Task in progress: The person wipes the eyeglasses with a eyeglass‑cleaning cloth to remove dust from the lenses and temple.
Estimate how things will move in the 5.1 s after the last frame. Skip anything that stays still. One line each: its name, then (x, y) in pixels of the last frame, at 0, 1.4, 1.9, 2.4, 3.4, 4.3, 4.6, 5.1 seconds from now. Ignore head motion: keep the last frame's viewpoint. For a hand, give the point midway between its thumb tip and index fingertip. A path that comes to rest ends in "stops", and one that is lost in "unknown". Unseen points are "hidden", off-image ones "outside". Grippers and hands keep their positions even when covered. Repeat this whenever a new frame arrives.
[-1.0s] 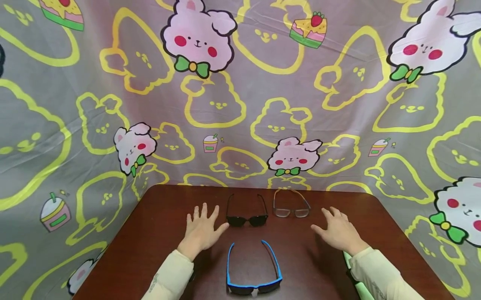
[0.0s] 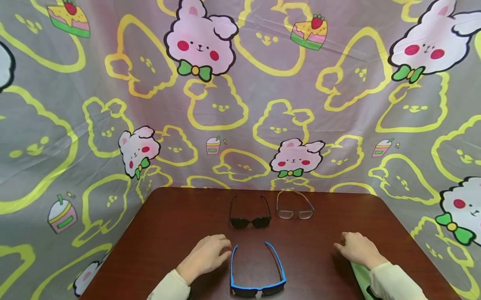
blue-framed sunglasses: (259, 285) (259, 285) (258, 284) (258, 284) (261, 271) (266, 239) (266, 235) (267, 233)
light green cleaning cloth: (362, 277) (360, 271) (343, 253) (331, 252) (320, 252) (312, 251) (306, 244) (312, 246)
left hand: (231, 254) (231, 286) (231, 288) (233, 290) (241, 271) (244, 243) (242, 238) (243, 237)
right hand: (338, 245) (352, 249) (340, 234) (331, 230) (316, 229) (304, 230) (303, 227) (308, 223)

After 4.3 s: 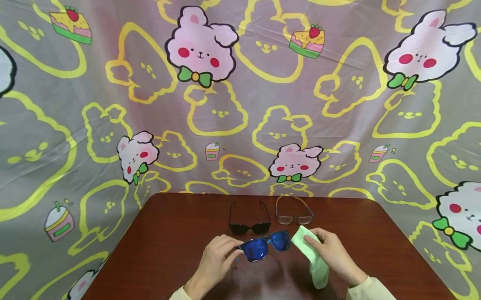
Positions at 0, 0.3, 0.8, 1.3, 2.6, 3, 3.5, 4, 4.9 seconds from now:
blue-framed sunglasses: (267, 245) (267, 240) (267, 239) (271, 238) stops
light green cleaning cloth: (313, 257) (308, 250) (314, 251) (300, 255) (300, 260) (296, 254) (286, 236) (281, 239) (292, 246)
left hand: (244, 250) (243, 245) (243, 243) (247, 244) (250, 244) (251, 244) (251, 243) (251, 242) (247, 241)
right hand: (304, 236) (303, 232) (308, 228) (296, 232) (294, 236) (292, 238) (287, 242) (284, 246) (294, 249)

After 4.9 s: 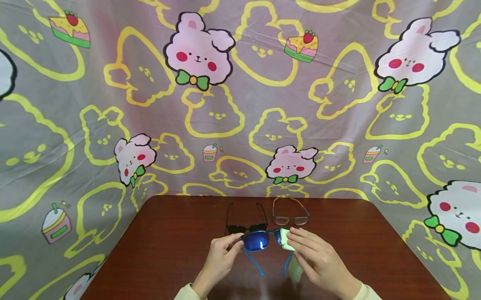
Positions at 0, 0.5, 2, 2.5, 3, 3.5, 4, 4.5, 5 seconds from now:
blue-framed sunglasses: (270, 239) (270, 240) (274, 241) (272, 241) (270, 243) (268, 245) (265, 248) (262, 247) (260, 245)
light green cleaning cloth: (289, 244) (299, 259) (282, 236) (279, 239) (275, 241) (273, 241) (270, 242) (267, 243) (266, 245)
left hand: (245, 240) (244, 242) (256, 239) (256, 238) (257, 240) stops
right hand: (290, 248) (297, 242) (284, 244) (282, 247) (279, 247) (275, 248) (273, 249) (271, 250) (270, 252)

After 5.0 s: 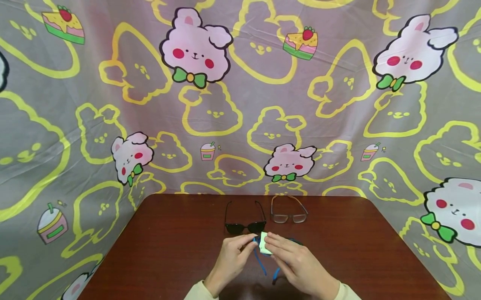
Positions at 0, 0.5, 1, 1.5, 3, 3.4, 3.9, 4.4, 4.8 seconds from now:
blue-framed sunglasses: (259, 243) (286, 240) (280, 239) (279, 240) (266, 233) (267, 235) (272, 241) (274, 242) (274, 244)
light green cleaning cloth: (265, 243) (263, 246) (264, 250) (265, 252) (314, 258) (310, 257) (302, 261) (295, 264) (291, 262)
left hand: (259, 241) (257, 240) (258, 240) (256, 239) (241, 235) (241, 237) (246, 240) stops
right hand: (268, 251) (266, 256) (268, 260) (269, 262) (309, 238) (312, 233) (302, 234) stops

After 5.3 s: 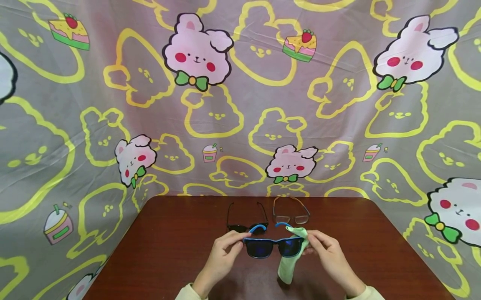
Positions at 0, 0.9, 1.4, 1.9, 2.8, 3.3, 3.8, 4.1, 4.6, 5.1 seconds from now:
light green cleaning cloth: (291, 257) (293, 240) (293, 238) (297, 245) (299, 246) (301, 247) (301, 246) (298, 247) (298, 244) (300, 243)
left hand: (247, 239) (246, 239) (246, 238) (249, 247) (249, 250) (253, 253) (255, 248) (252, 245) (253, 248) (253, 252)
right hand: (305, 236) (303, 238) (300, 243) (301, 244) (301, 242) (303, 243) (303, 244) (300, 245) (301, 242) (302, 241)

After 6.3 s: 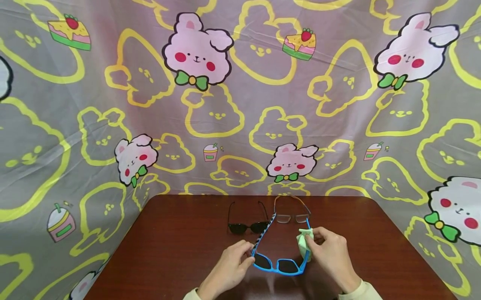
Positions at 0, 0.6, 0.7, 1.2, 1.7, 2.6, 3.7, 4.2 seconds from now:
blue-framed sunglasses: (275, 263) (275, 264) (275, 264) (275, 265) (275, 265) (272, 268) (266, 244) (265, 242)
left hand: (255, 258) (256, 261) (256, 261) (257, 262) (257, 262) (254, 261) (243, 241) (242, 239)
right hand: (308, 236) (310, 235) (310, 234) (311, 233) (312, 232) (317, 226) (318, 227) (313, 228)

